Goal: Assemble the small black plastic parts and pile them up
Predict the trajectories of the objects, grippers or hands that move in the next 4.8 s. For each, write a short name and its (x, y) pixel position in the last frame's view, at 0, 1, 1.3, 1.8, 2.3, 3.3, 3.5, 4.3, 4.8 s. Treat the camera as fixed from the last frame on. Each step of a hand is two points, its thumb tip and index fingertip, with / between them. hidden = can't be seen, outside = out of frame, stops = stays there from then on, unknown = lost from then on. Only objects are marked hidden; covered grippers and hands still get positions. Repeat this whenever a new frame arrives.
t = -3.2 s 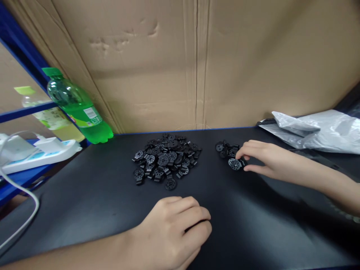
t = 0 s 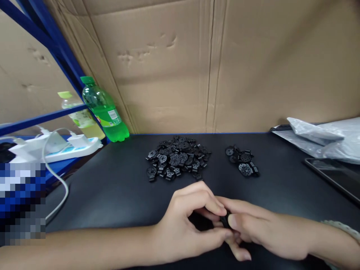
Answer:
small round black plastic clip: (226, 221) (232, 209) (224, 202) (234, 177) (247, 166) stops
small round black plastic clip: hidden hidden hidden hidden hidden (226, 211) (223, 208) (208, 196) (210, 201)
left hand: (233, 236)/(227, 224) (210, 205)/(215, 212) (212, 211)/(225, 223) (209, 213)/(234, 220) (209, 216)/(233, 228) (224, 224)/(229, 203) (226, 223)/(237, 220) (208, 200)/(220, 192) (213, 208)/(218, 198)
right hand: (219, 220)/(214, 229) (239, 226)/(204, 200) (225, 202)/(207, 200) (243, 179)/(236, 173) (255, 160)/(246, 155) (228, 195)/(216, 192) (227, 188)/(218, 186) (208, 198)/(200, 206) (207, 198)/(202, 205)

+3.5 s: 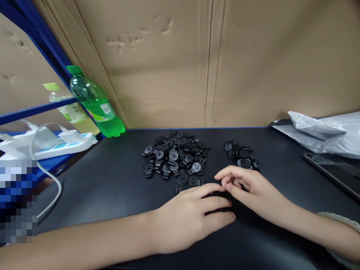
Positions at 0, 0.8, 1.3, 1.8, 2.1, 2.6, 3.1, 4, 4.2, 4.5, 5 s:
small round black plastic clip: (221, 205) (205, 195) (207, 199) (213, 211) (218, 203) (218, 204) (244, 150) hidden hidden hidden hidden
small round black plastic clip: hidden hidden hidden hidden hidden hidden hidden (197, 183) (203, 191) (216, 209) (211, 208)
left hand: (223, 220)/(235, 217) (205, 198)/(217, 190) (210, 206)/(215, 196) (222, 224)/(218, 209) (205, 205)/(205, 210) (198, 206)/(219, 218) (197, 202)/(218, 202) (194, 188)/(197, 182) (195, 183)/(200, 184) (207, 200)/(212, 198) (221, 229)/(219, 201)
right hand: (225, 184)/(215, 182) (205, 196)/(197, 204) (204, 197)/(198, 203) (207, 204)/(207, 215) (215, 204)/(208, 208) (215, 214)/(206, 211) (252, 150)/(245, 146) (235, 166)/(223, 169) (229, 173)/(218, 175) (209, 202)/(215, 210) (212, 204)/(211, 215)

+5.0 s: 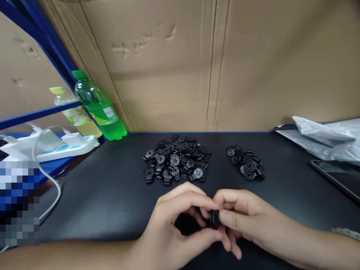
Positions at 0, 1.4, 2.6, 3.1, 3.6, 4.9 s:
small round black plastic clip: (214, 219) (219, 223) (221, 237) (222, 227) (226, 222) (220, 222)
left hand: (225, 243)/(224, 212) (220, 232)/(236, 214) (228, 252)/(231, 237) (230, 246)/(227, 227) (222, 235)/(218, 225) (207, 253)/(229, 253)
right hand: (216, 216)/(214, 226) (218, 227)/(209, 238) (217, 251)/(216, 246) (224, 235)/(198, 229) (227, 234)/(219, 234) (216, 241)/(205, 230)

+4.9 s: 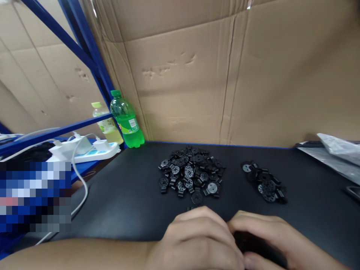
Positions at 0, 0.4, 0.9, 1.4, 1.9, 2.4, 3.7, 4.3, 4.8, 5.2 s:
small round black plastic clip: (241, 244) (260, 177) (267, 177) stops
small round black plastic clip: (212, 188) (212, 188) (212, 188) (212, 214) (233, 234) (235, 243) (242, 243) (235, 233) (262, 160) (257, 165)
left hand: outside (214, 237)/(249, 252) (198, 201)/(207, 202) (213, 219)/(225, 215) (232, 240)/(253, 231) (241, 254)/(255, 239) (225, 224)/(234, 218) (218, 232)/(236, 266) (217, 236)/(247, 251) (222, 253)/outside
right hand: (237, 264)/(224, 250) (259, 178)/(253, 173) (271, 160)/(262, 157) (259, 190)/(255, 192) (233, 233)/(221, 240) (235, 244)/(227, 247) outside/(238, 255) (238, 231)/(248, 258) (265, 158)/(258, 151) (265, 157)/(255, 156)

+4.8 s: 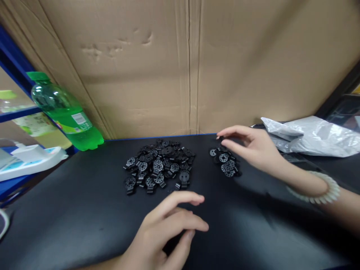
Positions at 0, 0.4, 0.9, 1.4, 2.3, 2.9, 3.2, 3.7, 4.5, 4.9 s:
small round black plastic clip: hidden (173, 195) (180, 197) (187, 199) (197, 221) (195, 214) (198, 215) (202, 224) (199, 221) (198, 224)
left hand: (183, 224)/(207, 229) (187, 239)/(217, 257) (175, 201)/(176, 197) (179, 205)/(188, 190) (196, 227)/(208, 217) (194, 220)/(209, 207) (198, 224)/(208, 207) (201, 230)/(211, 213) (200, 224)/(211, 219) (197, 228)/(211, 216)
right hand: (223, 144)/(217, 138) (224, 143)/(218, 143) (228, 138)/(222, 141) (194, 203)/(192, 199) (190, 231)/(190, 229) (191, 223)/(183, 224) (194, 230)/(188, 227) (205, 232)/(193, 225) (201, 232)/(184, 206) (202, 236)/(180, 208)

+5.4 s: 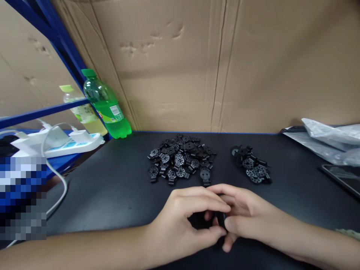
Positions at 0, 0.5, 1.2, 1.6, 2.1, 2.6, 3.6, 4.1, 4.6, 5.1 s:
small round black plastic clip: (221, 219) (223, 217) (225, 217) (227, 221) (226, 219) (229, 217) (228, 198) (247, 149) hidden hidden
small round black plastic clip: (205, 174) (205, 174) (205, 174) (205, 174) (205, 174) (205, 174) (205, 174) (205, 174) (206, 189) (218, 197)
left hand: (224, 229)/(234, 214) (229, 230)/(236, 212) (229, 228)/(240, 211) (227, 225)/(240, 213) (228, 222)/(242, 220) (217, 215)/(229, 207) (208, 203)/(228, 208) (195, 184)/(209, 187) (207, 195)/(213, 191) (212, 206)/(214, 216)
right hand: (220, 231)/(202, 201) (228, 233)/(207, 201) (234, 236)/(207, 206) (234, 232)/(202, 206) (231, 226)/(208, 210) (239, 233)/(210, 211) (232, 188)/(224, 193) (254, 144)/(245, 142) (246, 174)/(236, 177) (222, 203)/(213, 192)

